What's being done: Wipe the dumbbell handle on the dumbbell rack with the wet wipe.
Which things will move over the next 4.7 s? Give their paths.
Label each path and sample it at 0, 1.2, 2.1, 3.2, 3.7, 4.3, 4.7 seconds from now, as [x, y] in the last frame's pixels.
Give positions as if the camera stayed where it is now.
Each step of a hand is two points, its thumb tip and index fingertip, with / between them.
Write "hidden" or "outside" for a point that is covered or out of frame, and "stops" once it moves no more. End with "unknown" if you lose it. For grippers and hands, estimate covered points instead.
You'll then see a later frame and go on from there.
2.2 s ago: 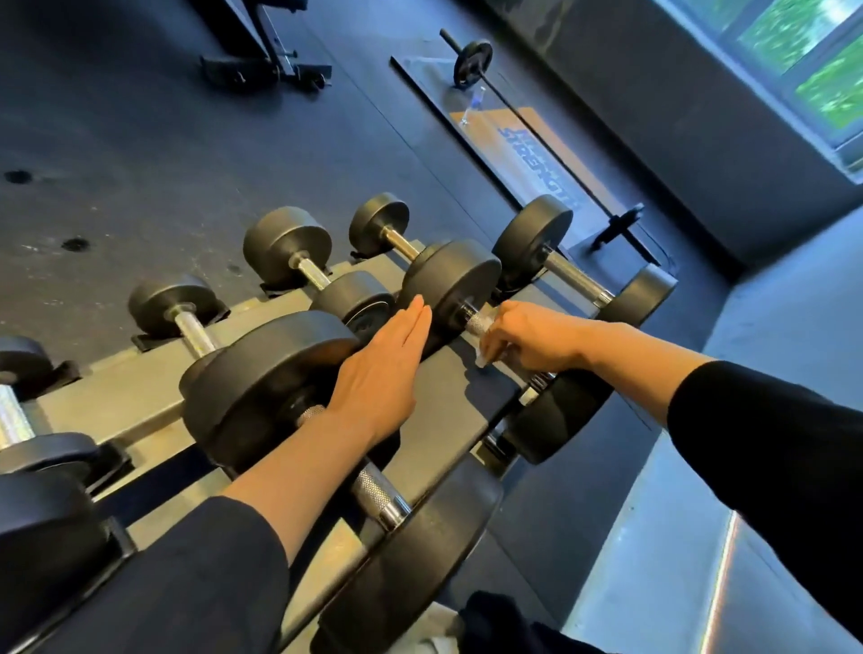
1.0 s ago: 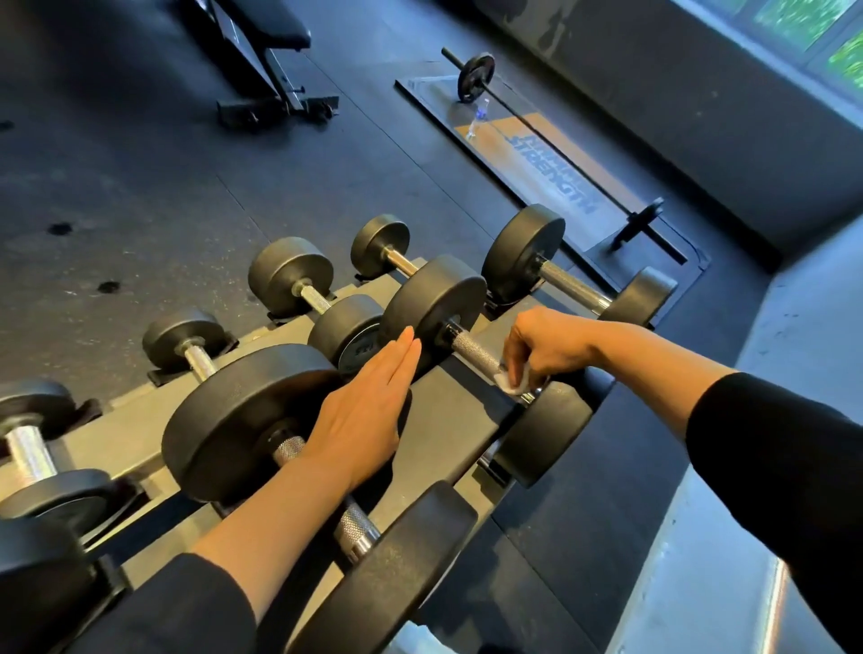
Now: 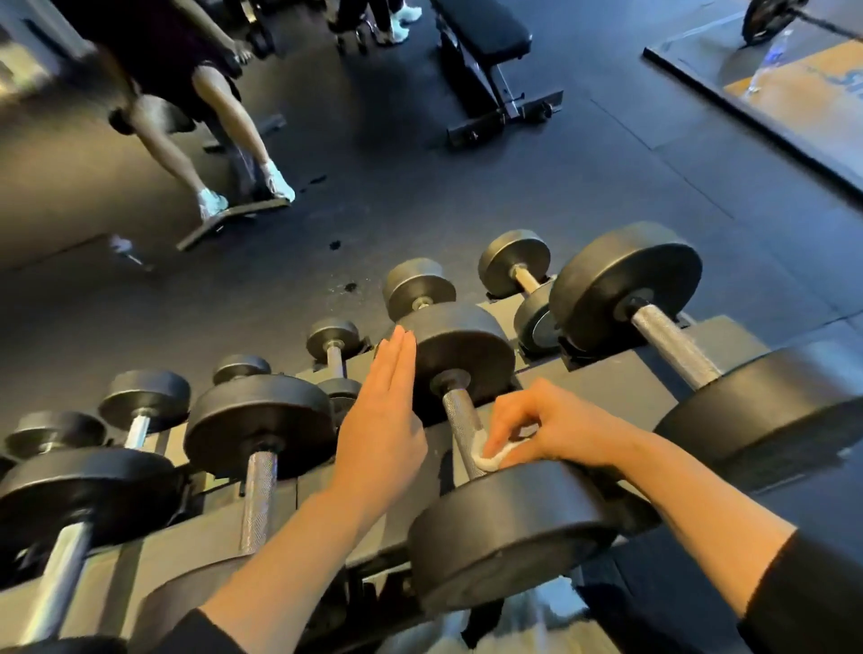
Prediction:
white wet wipe: [488, 452] [501, 461] [494, 399] [610, 315] [642, 340] [614, 304] [651, 339]
left hand: [408, 400]/[407, 321] [418, 416]/[422, 330] [438, 390]/[448, 308] [580, 334]/[595, 252] [563, 333]/[593, 264] stops
right hand: [488, 460]/[481, 453] [510, 465]/[513, 467] [498, 410]/[490, 386] [629, 307]/[598, 294] [670, 349]/[635, 348] [637, 301]/[613, 293] [667, 346]/[661, 338]

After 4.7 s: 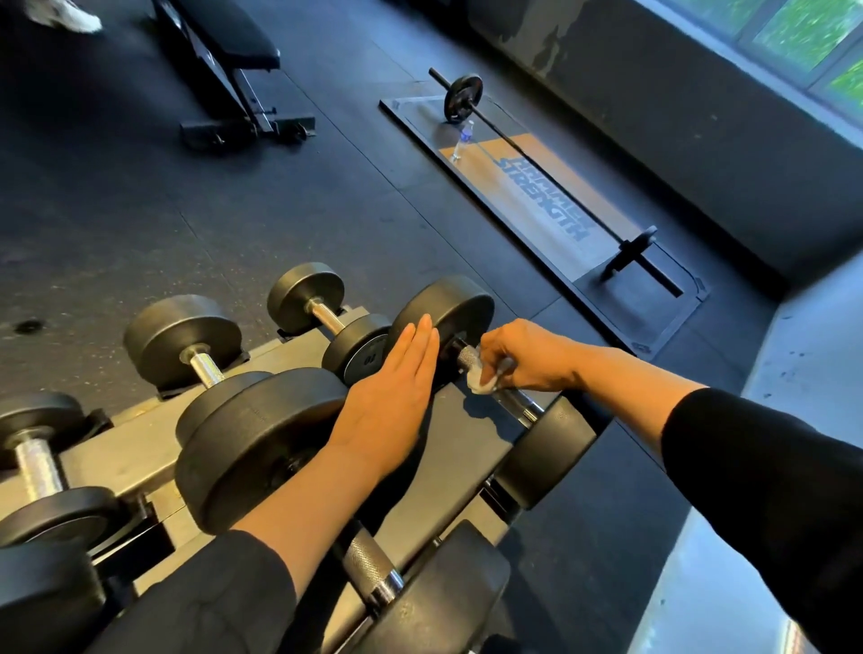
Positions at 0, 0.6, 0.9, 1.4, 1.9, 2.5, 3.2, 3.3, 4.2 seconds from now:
white wet wipe: [479, 379] [477, 345] [484, 356] [544, 372] [500, 357] [503, 353] [524, 338] [518, 339] [489, 408]
left hand: [410, 384]/[438, 318] [415, 391]/[440, 319] [448, 371]/[465, 307] [463, 364]/[463, 299] [462, 368]/[464, 301] [454, 376]/[459, 306] [445, 360]/[460, 295] [421, 376]/[444, 306] [415, 410]/[412, 340]
right hand: [492, 384]/[485, 377] [488, 342]/[474, 337] [490, 364]/[485, 361] [529, 392]/[541, 386] [493, 363]/[493, 350] [501, 349]/[499, 347] [517, 354]/[518, 332] [507, 353]/[506, 337] [497, 410]/[478, 400]

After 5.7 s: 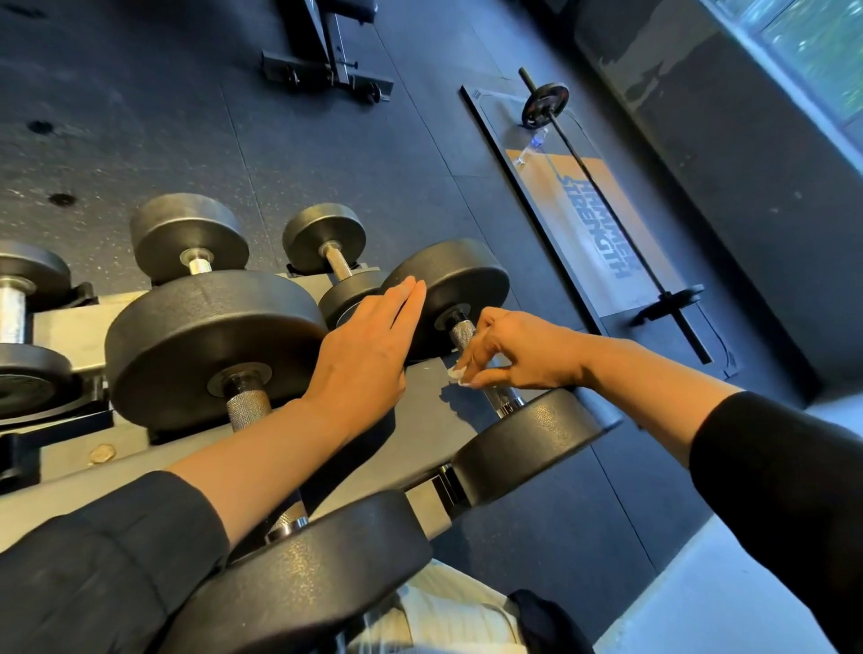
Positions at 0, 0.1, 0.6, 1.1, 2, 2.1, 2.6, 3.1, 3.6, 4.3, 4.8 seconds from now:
white wet wipe: [458, 373] [463, 374] [544, 316] [544, 342] [525, 284] [528, 250] [540, 343] [513, 357] [538, 290] [506, 360] [507, 370]
left hand: [391, 366]/[411, 291] [392, 367]/[411, 290] [389, 354]/[419, 287] [492, 294]/[498, 245] [470, 309]/[455, 259] [482, 273]/[466, 225] [565, 386]/[540, 351] [584, 368]/[539, 378] [582, 371]/[570, 361] [571, 394]/[568, 384] [568, 398]/[561, 392]
right hand: [464, 383]/[457, 376] [476, 379]/[460, 376] [552, 323]/[549, 323] [551, 342]/[535, 337] [522, 279]/[521, 275] [525, 248]/[526, 243] [540, 335]/[528, 340] [506, 361]/[513, 353] [533, 294]/[532, 275] [513, 360]/[516, 363] [506, 363]/[505, 367]

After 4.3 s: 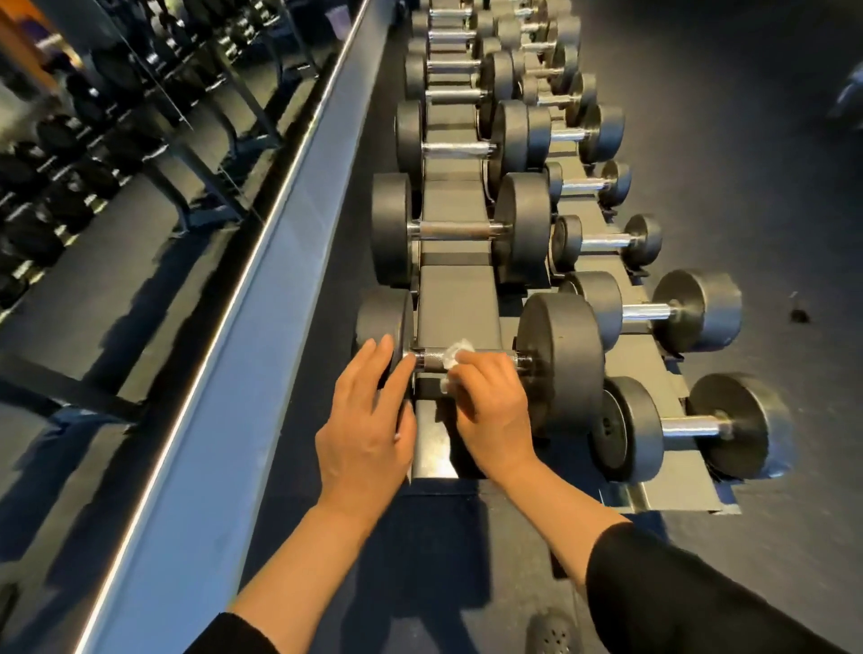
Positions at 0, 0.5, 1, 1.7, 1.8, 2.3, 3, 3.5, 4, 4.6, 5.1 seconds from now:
white wet wipe: [457, 356] [455, 383] [465, 376] outside [862, 226] [672, 276] [679, 350] [659, 389] [648, 413] [697, 414] [667, 413]
crumpled white wipe: hidden hidden hidden [844, 240] [831, 247] [658, 292] hidden hidden hidden hidden hidden
left hand: [401, 405]/[405, 354] [399, 394]/[402, 355] [425, 383]/[418, 343] outside outside/[845, 193] [678, 280]/[641, 253] [724, 389]/[689, 382] [703, 415]/[673, 411] [705, 425]/[672, 420] [709, 426]/[669, 424] [710, 413]/[675, 422]
right hand: [461, 385]/[453, 371] [462, 380]/[462, 393] [479, 374]/[471, 376] outside outside [681, 284]/[660, 273] [677, 353]/[677, 344] [654, 389]/[648, 390] [645, 414]/[652, 414] [699, 414]/[700, 415] [672, 416]/[663, 417]

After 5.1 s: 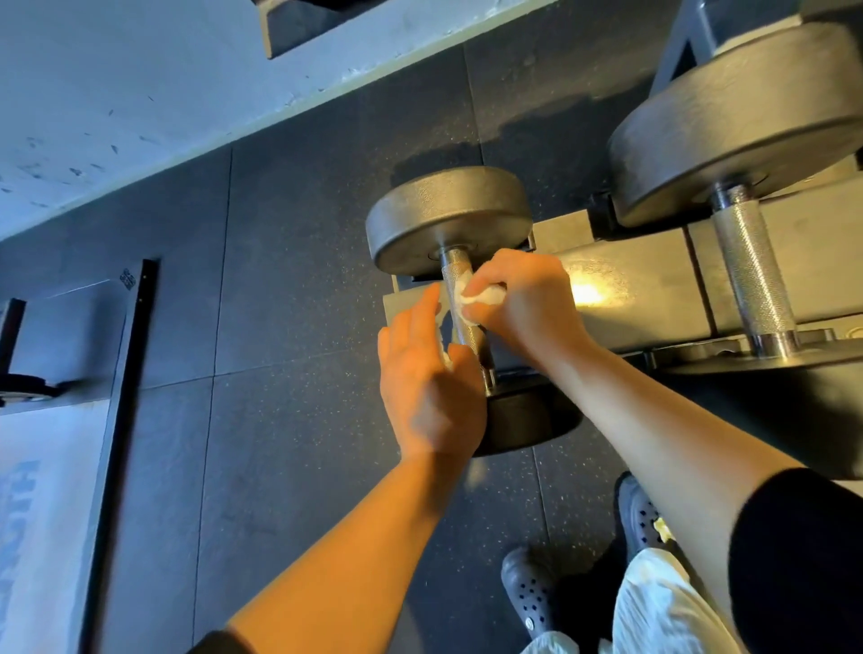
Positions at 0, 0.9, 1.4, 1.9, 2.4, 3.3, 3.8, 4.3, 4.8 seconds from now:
white wet wipe: [477, 298] [459, 330] [434, 289] [428, 357] [426, 305] [441, 333] [590, 287] [699, 258] [745, 335]
left hand: [455, 337]/[441, 287] [405, 362]/[384, 311] [400, 376]/[374, 337] [392, 376]/[374, 341] [402, 376]/[377, 343] [393, 379]/[379, 343] [531, 361]/[515, 324] [689, 356]/[671, 325] [688, 334]/[668, 306]
right hand: [469, 301]/[470, 293] [499, 353]/[471, 359] [480, 308]/[449, 311] [457, 355]/[439, 366] [460, 325]/[450, 328] [471, 339]/[450, 342] [585, 293]/[554, 279] [734, 245]/[735, 262] [756, 326]/[720, 335]

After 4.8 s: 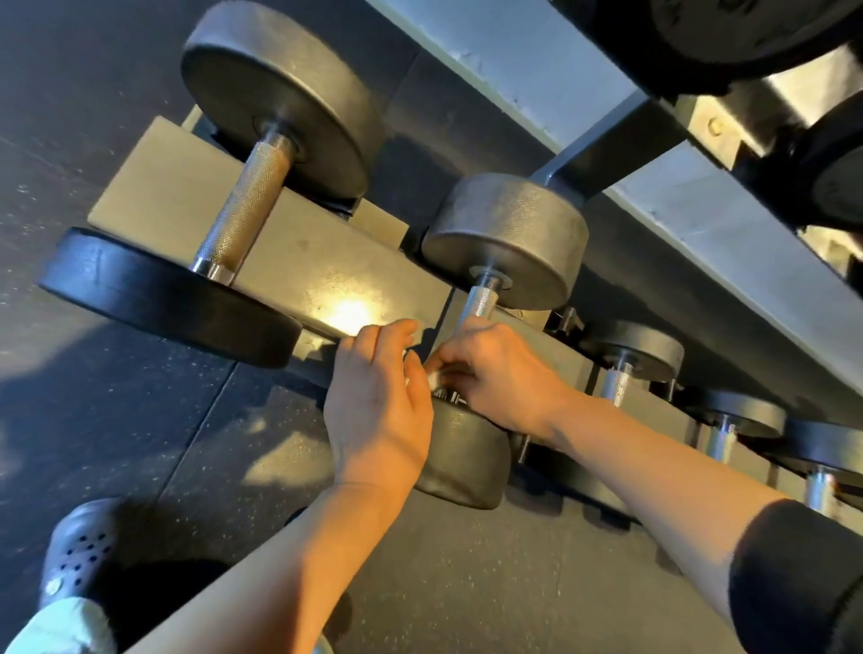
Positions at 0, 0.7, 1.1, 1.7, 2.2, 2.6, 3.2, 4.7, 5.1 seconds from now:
white wet wipe: [437, 379] [447, 375] [492, 296] [482, 358] [493, 339] [496, 327] [487, 390] [592, 406] [639, 376]
crumpled white wipe: hidden hidden hidden [436, 343] [434, 350] [448, 352] [452, 355] [576, 459] [603, 427]
left hand: [407, 349]/[409, 323] [411, 356]/[412, 327] [449, 325]/[451, 297] [444, 345]/[452, 311] [448, 346]/[454, 317] [468, 350]/[464, 325] [473, 355]/[477, 288] [596, 452]/[574, 414] [613, 416]/[598, 385]
right hand: [446, 377]/[423, 370] [459, 392]/[446, 370] [503, 314]/[501, 289] [477, 378]/[486, 355] [479, 358]/[488, 345] [501, 334]/[503, 310] [482, 401]/[489, 383] [609, 444]/[582, 432] [648, 406]/[638, 385]

